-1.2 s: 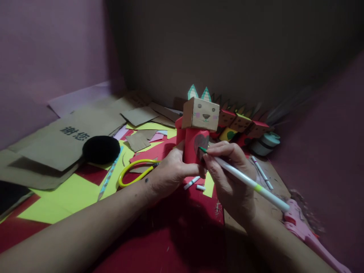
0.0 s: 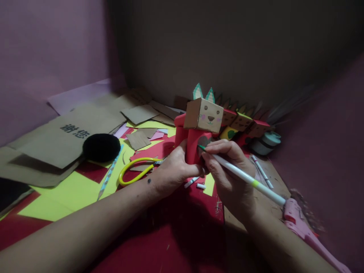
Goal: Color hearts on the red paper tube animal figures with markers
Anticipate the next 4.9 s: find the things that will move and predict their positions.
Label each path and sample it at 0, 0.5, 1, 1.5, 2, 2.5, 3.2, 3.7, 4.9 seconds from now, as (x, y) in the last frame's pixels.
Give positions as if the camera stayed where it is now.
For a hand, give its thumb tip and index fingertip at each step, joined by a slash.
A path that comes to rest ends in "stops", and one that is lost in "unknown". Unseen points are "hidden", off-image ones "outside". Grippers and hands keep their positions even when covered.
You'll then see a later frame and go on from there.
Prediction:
white marker with green tip: (242, 174) (247, 178) (252, 180) (251, 178) (256, 177) (253, 181) (256, 179) (252, 180) (248, 186)
right hand: (206, 157)/(207, 157) (208, 161)/(209, 164) (209, 162)/(212, 164) (208, 162)/(211, 165) (211, 161)/(217, 165) (210, 161)/(213, 164) stops

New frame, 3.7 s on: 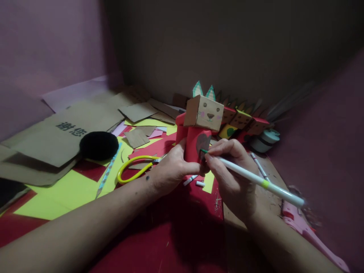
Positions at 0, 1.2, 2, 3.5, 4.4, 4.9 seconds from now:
white marker with green tip: (252, 177) (248, 182) (283, 164) (261, 168) (258, 173) (259, 167)
left hand: (209, 172)/(209, 146) (211, 170)/(211, 148) (209, 163)/(209, 153) (214, 167)/(216, 153) (213, 170)/(215, 156) (214, 171)/(215, 156)
right hand: (210, 156)/(214, 158) (210, 155)/(213, 159) (228, 143)/(235, 142) (214, 149)/(220, 151) stops

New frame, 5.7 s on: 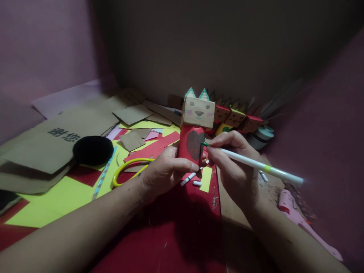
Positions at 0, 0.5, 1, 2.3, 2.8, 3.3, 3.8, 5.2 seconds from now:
white marker with green tip: (253, 163) (246, 176) (247, 175) (247, 175) (246, 176) (253, 174) (251, 175) (248, 176)
left hand: (204, 170)/(204, 154) (203, 171)/(204, 160) (202, 172)/(209, 147) (203, 172)/(211, 146) (203, 172)/(210, 145) (204, 172)/(208, 152) (204, 172)/(207, 152) (200, 175)/(207, 149)
right hand: (209, 150)/(215, 151) (201, 158)/(205, 161) (204, 157)/(209, 161) (205, 160)/(208, 161) (205, 161)/(208, 164) (207, 161)/(210, 161) stops

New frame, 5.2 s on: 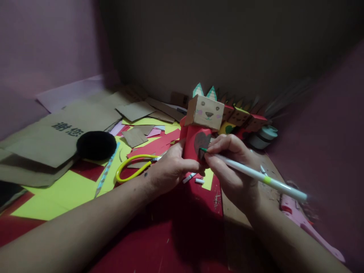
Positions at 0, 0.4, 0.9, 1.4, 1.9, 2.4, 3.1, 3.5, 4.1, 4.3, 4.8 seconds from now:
white marker with green tip: (254, 174) (250, 173) (249, 171) (250, 171) (249, 174) (250, 174) (260, 169) (270, 169) (264, 168) (261, 169) (256, 168)
left hand: (204, 172)/(212, 146) (205, 171)/(210, 145) (205, 171)/(210, 145) (208, 171)/(208, 146) (208, 171)/(206, 147) (208, 172)/(205, 150) (211, 168)/(207, 149) (216, 166)/(207, 153) (211, 166)/(209, 154) (211, 165)/(209, 153) (215, 166)/(214, 150)
right hand: (211, 156)/(214, 157) (209, 154)/(214, 157) (210, 152)/(213, 153) (208, 157)/(212, 158) (207, 153)/(211, 154) (209, 155)/(215, 159) (214, 145)/(223, 146) (222, 142)/(227, 143) (216, 147)/(225, 149) (214, 148)/(221, 150) (211, 147)/(218, 150)

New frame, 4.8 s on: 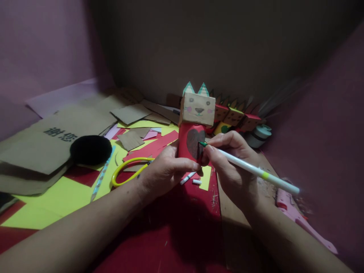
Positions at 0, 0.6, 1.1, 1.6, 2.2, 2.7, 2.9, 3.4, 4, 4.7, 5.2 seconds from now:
white marker with green tip: (249, 167) (247, 168) (248, 171) (251, 171) (249, 170) (252, 171) (253, 169) (250, 172) (250, 177) stops
left hand: (210, 166)/(209, 151) (208, 167)/(208, 154) (207, 168)/(204, 158) (208, 169)/(208, 152) (208, 168)/(207, 154) (209, 168)/(208, 153) (208, 169)/(209, 153) (208, 169)/(210, 156) (207, 169)/(211, 154) stops
right hand: (206, 148)/(212, 151) (205, 148)/(211, 151) (203, 156)/(209, 159) (206, 153)/(213, 156) (206, 154)/(211, 155) (207, 153)/(214, 155) (208, 152)/(216, 154) (205, 156)/(213, 157) (204, 159)/(211, 162) (204, 162)/(208, 164) (204, 163)/(210, 164)

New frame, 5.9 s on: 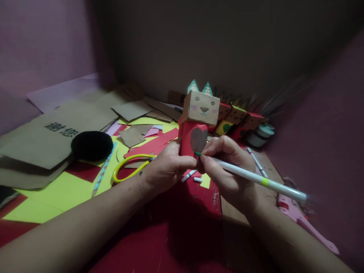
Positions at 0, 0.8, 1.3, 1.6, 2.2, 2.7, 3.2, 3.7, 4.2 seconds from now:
white marker with green tip: (250, 176) (247, 174) (248, 172) (248, 173) (251, 172) (252, 171) (261, 166) (256, 172) (258, 175)
left hand: (205, 169)/(215, 149) (205, 167)/(215, 149) (203, 171)/(214, 150) (204, 170)/(213, 149) (208, 167)/(208, 156) (208, 168)/(211, 155) (213, 164)/(208, 150) (211, 162)/(210, 152) (212, 165)/(211, 153)
right hand: (204, 158)/(210, 162) (202, 156)/(207, 159) (203, 156)/(208, 159) (203, 154)/(208, 157) (205, 153)/(212, 156) (204, 153)/(212, 155) (215, 143)/(223, 147) (207, 156)/(215, 158) (208, 158)/(216, 161)

